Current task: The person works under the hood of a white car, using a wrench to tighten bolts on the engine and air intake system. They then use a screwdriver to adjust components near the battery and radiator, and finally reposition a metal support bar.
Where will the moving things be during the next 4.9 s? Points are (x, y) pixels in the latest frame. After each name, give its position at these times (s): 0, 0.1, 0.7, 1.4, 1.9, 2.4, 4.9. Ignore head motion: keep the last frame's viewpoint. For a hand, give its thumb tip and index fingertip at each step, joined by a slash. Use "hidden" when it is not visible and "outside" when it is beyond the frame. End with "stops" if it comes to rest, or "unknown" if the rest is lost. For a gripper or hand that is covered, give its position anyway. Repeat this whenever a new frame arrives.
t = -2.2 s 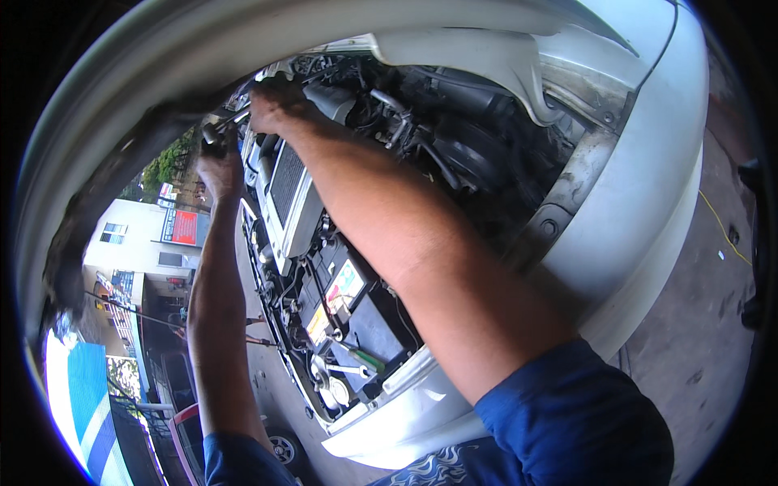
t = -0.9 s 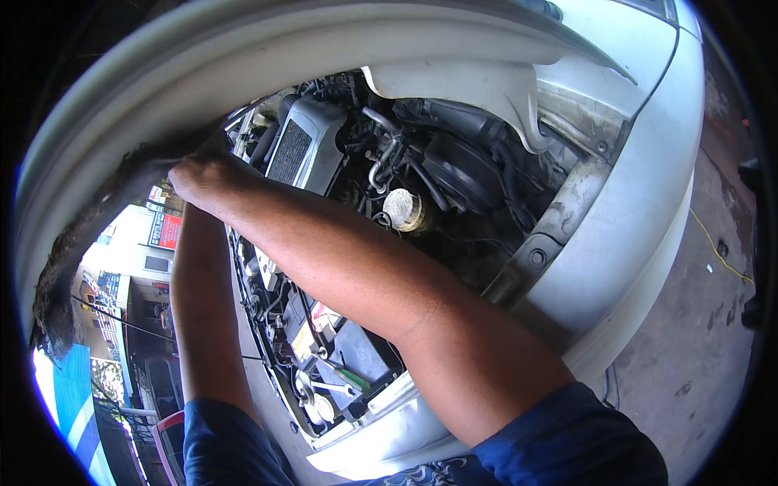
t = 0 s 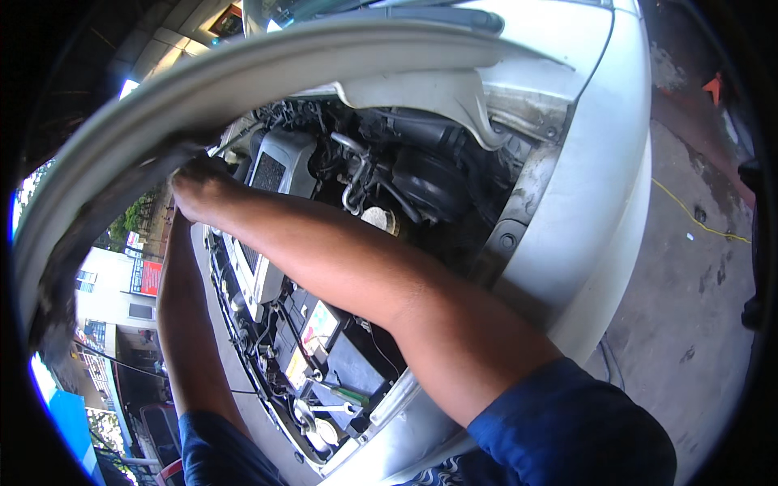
long metal socket wrench: (231, 142) (235, 145) (248, 154) (218, 187) (217, 184) (232, 189) hidden
left hand: (185, 143)/(186, 146) (192, 145)/(194, 147) (219, 137)/(216, 137) (211, 148)/(205, 141) (210, 146)/(201, 139) (203, 153)/(204, 159) (224, 192)/(228, 191)
right hand: (181, 191)/(183, 185) (197, 192)/(196, 187) (329, 220)/(325, 190) (330, 239)/(325, 210) (324, 249)/(317, 225) (324, 253)/(318, 230) (199, 161)/(198, 153)

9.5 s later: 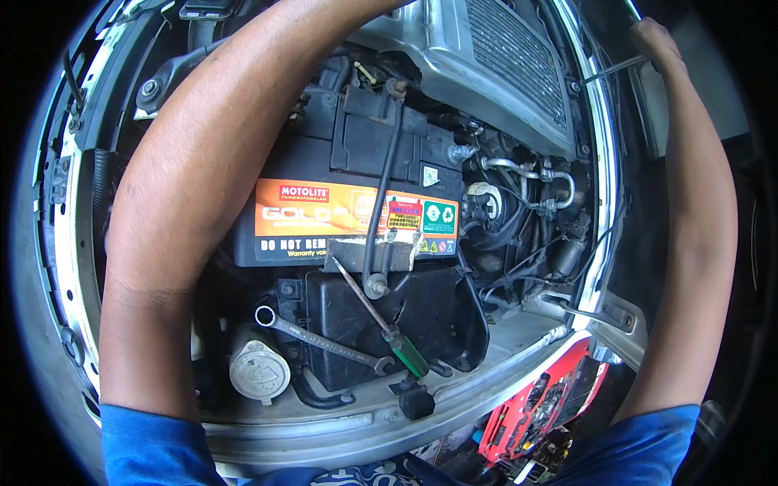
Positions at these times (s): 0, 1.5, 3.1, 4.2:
left hand: outside outside (571, 31)/(567, 16) (630, 107)/(618, 84)
right hand: (637, 26)/(639, 24) outside (634, 5)/(614, 5) (639, 8)/(614, 2)

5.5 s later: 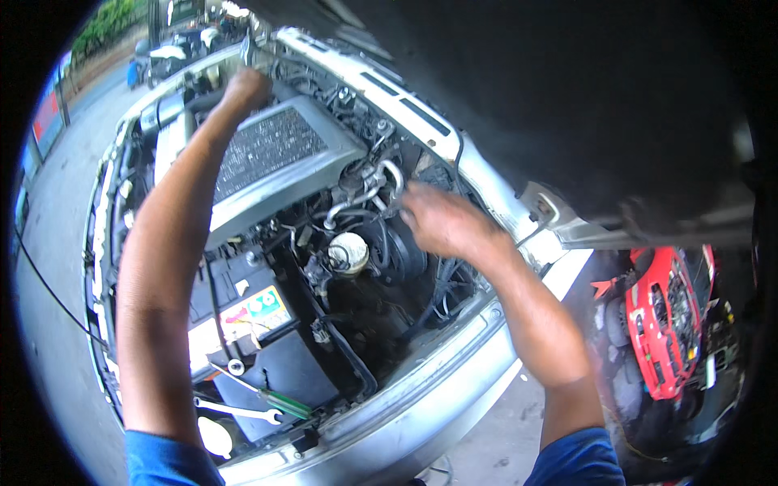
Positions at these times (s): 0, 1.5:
left hand: (263, 78)/(258, 82) (219, 40)/(217, 42)
right hand: (417, 215)/(401, 202) (537, 339)/(527, 310)

